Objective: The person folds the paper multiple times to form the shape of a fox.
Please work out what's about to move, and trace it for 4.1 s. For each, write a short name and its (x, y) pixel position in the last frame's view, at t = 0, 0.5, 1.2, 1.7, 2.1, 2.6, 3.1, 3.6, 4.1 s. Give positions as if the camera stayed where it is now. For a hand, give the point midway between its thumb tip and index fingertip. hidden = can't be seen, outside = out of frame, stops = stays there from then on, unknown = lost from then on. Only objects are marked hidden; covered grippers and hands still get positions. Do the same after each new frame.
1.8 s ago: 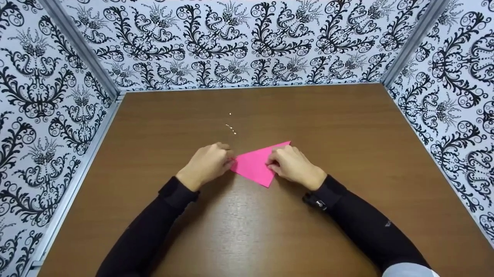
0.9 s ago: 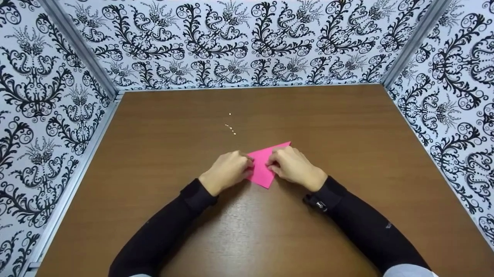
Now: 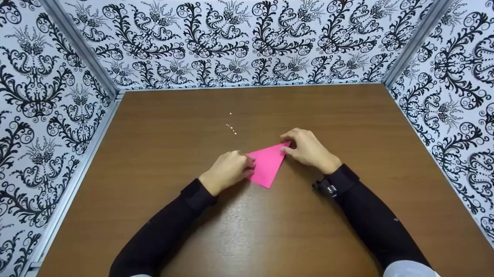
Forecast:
pink origami paper: (262, 164) (262, 164) (263, 163) (262, 164) (263, 160) (261, 152) (259, 144) (257, 139) (255, 139)
left hand: (254, 174) (254, 174) (254, 174) (252, 173) (253, 162) (248, 140) (254, 133) (251, 134) (250, 133)
right hand: (283, 146) (279, 147) (278, 142) (278, 146) (280, 143) (282, 136) stops

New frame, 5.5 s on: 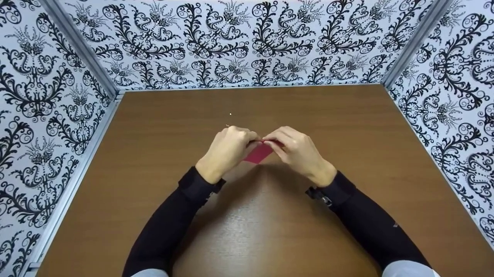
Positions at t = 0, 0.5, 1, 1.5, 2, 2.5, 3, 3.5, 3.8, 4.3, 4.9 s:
pink origami paper: (259, 152) (259, 152) (252, 143) (246, 135) (250, 139) (258, 141) (265, 140) (264, 144) (263, 145) (264, 135) (273, 127)
left hand: (261, 146) (260, 146) (251, 137) (242, 131) (248, 134) (258, 133) (265, 134) (267, 137) (265, 137) (252, 129) (233, 120)
right hand: (266, 144) (268, 143) (281, 134) (298, 121) (285, 124) (268, 133) (273, 134) (272, 137) (271, 137) (280, 131) (291, 123)

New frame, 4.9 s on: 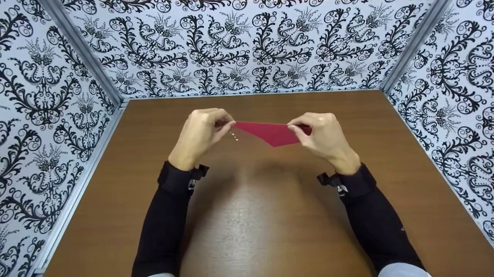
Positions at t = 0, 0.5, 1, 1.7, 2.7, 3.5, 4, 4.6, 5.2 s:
pink origami paper: (273, 132) (276, 131) (276, 134) (270, 144) (266, 156) (264, 165) stops
left hand: (234, 126) (225, 121) (232, 119) (261, 135) (261, 144) (259, 153) (256, 154) (252, 159) (251, 177)
right hand: (291, 128) (295, 126) (292, 129) (281, 136) (280, 136) (278, 150) (280, 152) (279, 152) (273, 174)

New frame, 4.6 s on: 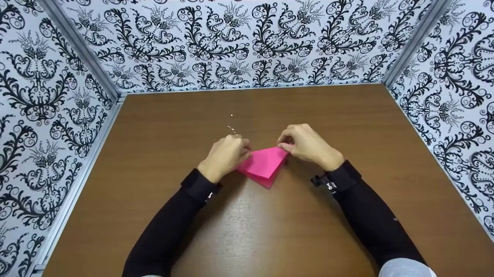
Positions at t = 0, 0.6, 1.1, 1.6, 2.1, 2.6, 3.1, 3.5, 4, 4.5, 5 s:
left hand: (252, 155) (252, 173) (253, 171) (253, 170) (253, 170) (253, 170) (253, 169) (253, 169) (252, 169) (250, 167) (248, 165)
right hand: (280, 147) (274, 170) (269, 183) (268, 187) (268, 184) (268, 182) (265, 178) (265, 175) (265, 173) (264, 167) (259, 154)

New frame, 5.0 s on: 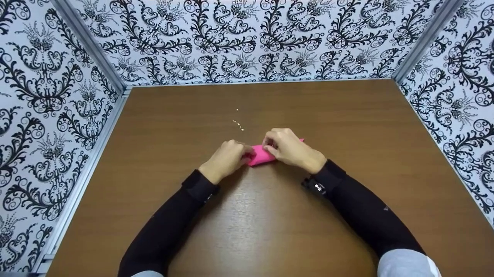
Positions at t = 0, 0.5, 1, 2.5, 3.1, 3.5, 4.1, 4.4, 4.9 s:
left hand: (254, 160) (253, 158) (250, 159) (251, 159) (253, 159) (253, 159) (256, 154) (262, 155) (265, 158)

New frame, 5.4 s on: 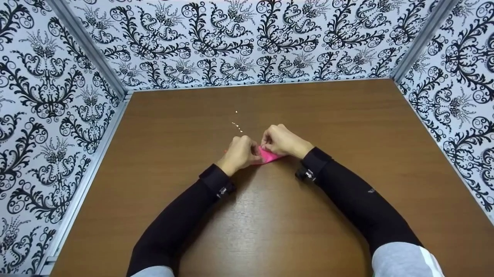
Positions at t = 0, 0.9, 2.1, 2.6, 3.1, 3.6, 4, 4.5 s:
left hand: (262, 160) (261, 161) (256, 164) (251, 166) (250, 167) (255, 159) (261, 162) (260, 166)

